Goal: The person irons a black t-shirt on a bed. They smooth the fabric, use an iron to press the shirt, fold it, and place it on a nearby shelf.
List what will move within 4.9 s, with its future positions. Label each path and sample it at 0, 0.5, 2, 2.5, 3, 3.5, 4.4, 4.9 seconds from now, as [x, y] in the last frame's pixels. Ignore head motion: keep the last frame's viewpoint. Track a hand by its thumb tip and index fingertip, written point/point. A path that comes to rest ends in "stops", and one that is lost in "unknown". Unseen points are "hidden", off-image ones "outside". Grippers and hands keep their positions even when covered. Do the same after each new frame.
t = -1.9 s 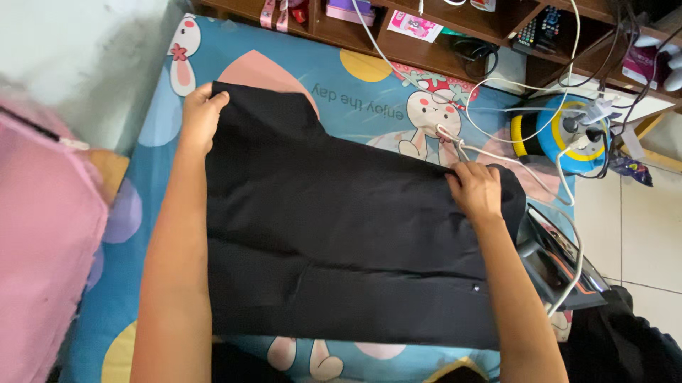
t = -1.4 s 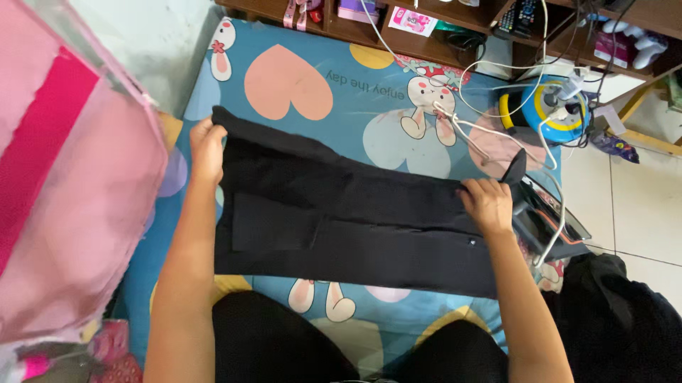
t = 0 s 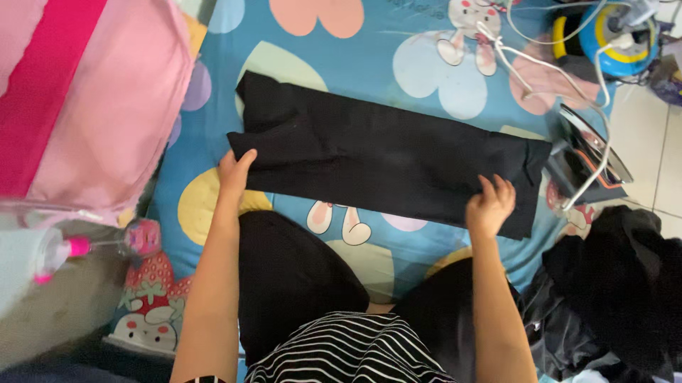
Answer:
black t-shirt: [384, 160] [369, 150] [373, 141] [369, 130] [382, 143] [385, 145] [377, 144] [370, 139]
left hand: [253, 152]/[251, 145] [278, 172]/[279, 162] [248, 62]/[248, 52] [254, 138]/[249, 139] [272, 187]/[258, 174] [275, 177]/[270, 168] [259, 113]/[260, 110] [300, 137]/[300, 119]
right hand: [482, 196]/[481, 179] [306, 162]/[284, 124] [379, 96]/[383, 91] [322, 172]/[311, 145] [341, 195]/[330, 186] [278, 209]/[277, 174] [341, 112]/[345, 100] [384, 155]/[386, 138]

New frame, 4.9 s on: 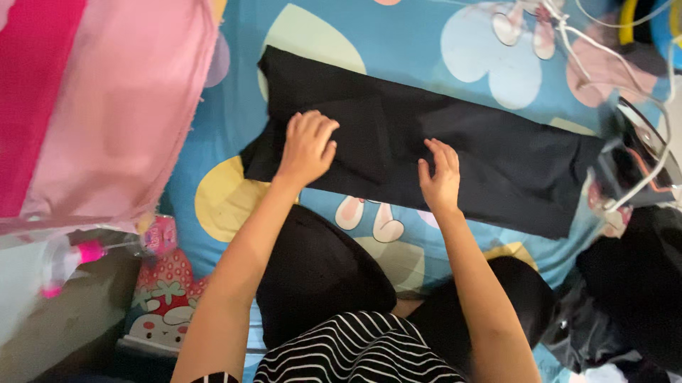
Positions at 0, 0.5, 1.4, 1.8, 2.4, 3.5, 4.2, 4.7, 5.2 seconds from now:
black t-shirt: [410, 146] [407, 154] [407, 166] [395, 172] [390, 175] [386, 172] [391, 169] [381, 169] [382, 167]
electric iron with white cord: [634, 157] [634, 157] [634, 157] [634, 157] [630, 157] [632, 136] stops
left hand: [332, 143]/[334, 124] [391, 179]/[400, 165] [391, 189]/[391, 184] [463, 193]/[464, 184] [483, 192]/[490, 171] [483, 199]/[492, 169] [483, 201]/[496, 167] stops
right hand: [422, 161]/[426, 143] [489, 204]/[491, 194] [566, 234]/[565, 228] [586, 206]/[588, 198] [591, 175]/[591, 157] [573, 153]/[568, 162] [579, 153]/[594, 147] [525, 178]/[555, 154] [555, 173]/[580, 164]

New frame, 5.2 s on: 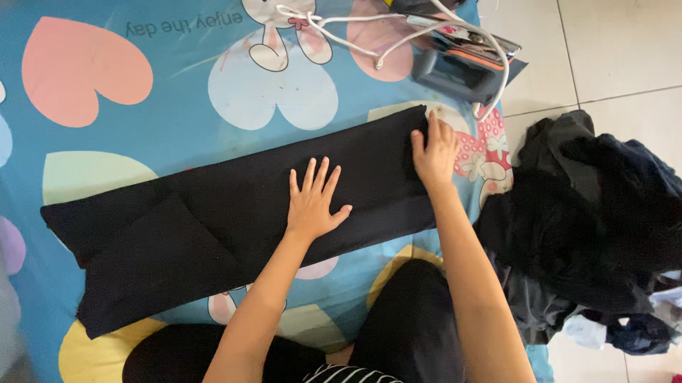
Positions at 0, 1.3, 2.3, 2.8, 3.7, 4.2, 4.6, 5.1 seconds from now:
black t-shirt: [256, 215] [284, 200] [267, 204] stops
electric iron with white cord: [464, 62] [464, 62] [464, 62] [470, 52] [411, 177] [408, 150] [403, 136] [395, 126]
left hand: [348, 207]/[336, 166] [412, 180]/[408, 176] [364, 190]/[362, 175] [347, 197]/[343, 171] [349, 202]/[333, 173] [351, 202]/[335, 172] stops
right hand: [414, 134]/[433, 112] [450, 120]/[411, 134] [384, 136]/[392, 102] [444, 81]/[447, 59] [404, 183]/[430, 165] [399, 152]/[424, 132] [389, 137]/[418, 118] [379, 128]/[407, 109]

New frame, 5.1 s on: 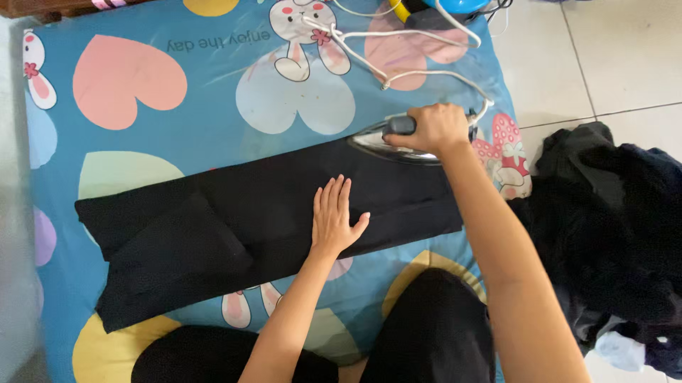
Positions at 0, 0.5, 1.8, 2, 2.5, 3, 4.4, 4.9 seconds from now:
black t-shirt: [279, 218] [279, 218] [279, 218] [279, 218] [279, 218] [279, 218] [279, 218] [276, 204]
electric iron with white cord: [405, 140] [406, 157] [388, 171] [409, 185] [423, 176] [366, 176] [300, 205] [299, 188]
left hand: [366, 213]/[346, 180] [366, 213]/[346, 181] [351, 213]/[331, 186] [326, 227]/[325, 212] [318, 229]/[317, 224] [307, 240]/[305, 229] [249, 247]/[233, 223] [215, 246]/[209, 248]
right hand: [389, 144]/[416, 127] [393, 164]/[416, 141] [374, 182]/[398, 156] [397, 198]/[420, 175] [408, 177]/[441, 163] [345, 170]/[378, 157] [289, 209]/[314, 185] [282, 189]/[310, 168]

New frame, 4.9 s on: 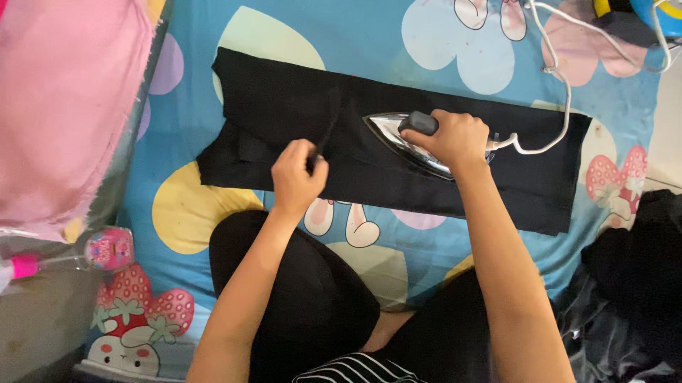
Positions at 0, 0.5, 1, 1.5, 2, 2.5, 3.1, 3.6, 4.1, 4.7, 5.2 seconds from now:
black t-shirt: [384, 147] [384, 150] [375, 140] [387, 142] [380, 137] [394, 140] [393, 135] [389, 133] [387, 151] stops
electric iron with white cord: [421, 141] [402, 145] [393, 147] [384, 136] [375, 115] [367, 100] [309, 79] [281, 74] [279, 68] [291, 64] [394, 109]
left hand: [319, 158]/[313, 157] [324, 166]/[317, 168] [330, 162]/[314, 159] [233, 68]/[216, 65] [225, 50]/[212, 38] [232, 51]/[238, 33] [234, 49]/[239, 35] [222, 47]/[226, 33] [235, 86]/[222, 81] [231, 98]/[224, 89] [226, 89]/[217, 77]
right hand: [403, 134]/[434, 129] [385, 149]/[412, 133] [375, 151]/[400, 135] [361, 137]/[393, 124] [354, 119]/[385, 107] [334, 102]/[368, 88] [293, 85]/[323, 67] [266, 83]/[295, 62] [263, 73]/[294, 54] [275, 59]/[312, 44] [375, 107]/[412, 97]

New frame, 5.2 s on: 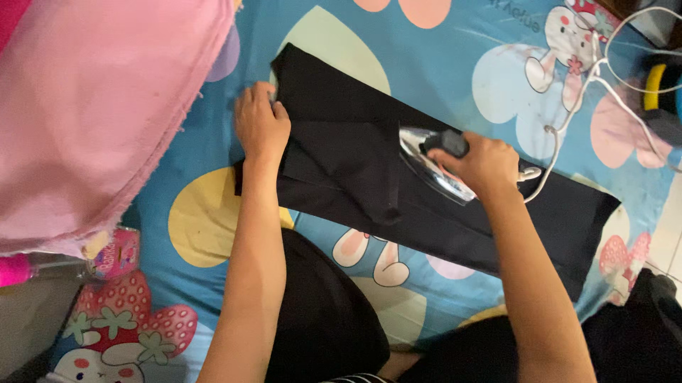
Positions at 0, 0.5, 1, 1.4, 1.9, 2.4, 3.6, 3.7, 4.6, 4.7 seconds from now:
electric iron with white cord: [445, 162] [458, 207] [484, 209] [502, 223] [538, 253] [554, 262] [581, 280] [586, 269] [672, 210] outside
left hand: [276, 103]/[270, 89] [374, 158]/[379, 144] [397, 201]/[399, 167] [412, 221]/[418, 188] [448, 247]/[459, 216] [457, 259]/[469, 226] [500, 264]/[512, 226] [505, 270]/[517, 230] [505, 276]/[516, 241] [505, 276]/[515, 241]
right hand: [429, 156]/[464, 153] [446, 208]/[475, 200] [465, 209]/[497, 205] [488, 220]/[517, 219] [528, 256]/[555, 247] [545, 264]/[571, 259] [569, 285]/[595, 278] [579, 270]/[608, 273] [659, 220]/[680, 213] [641, 222]/[667, 213]

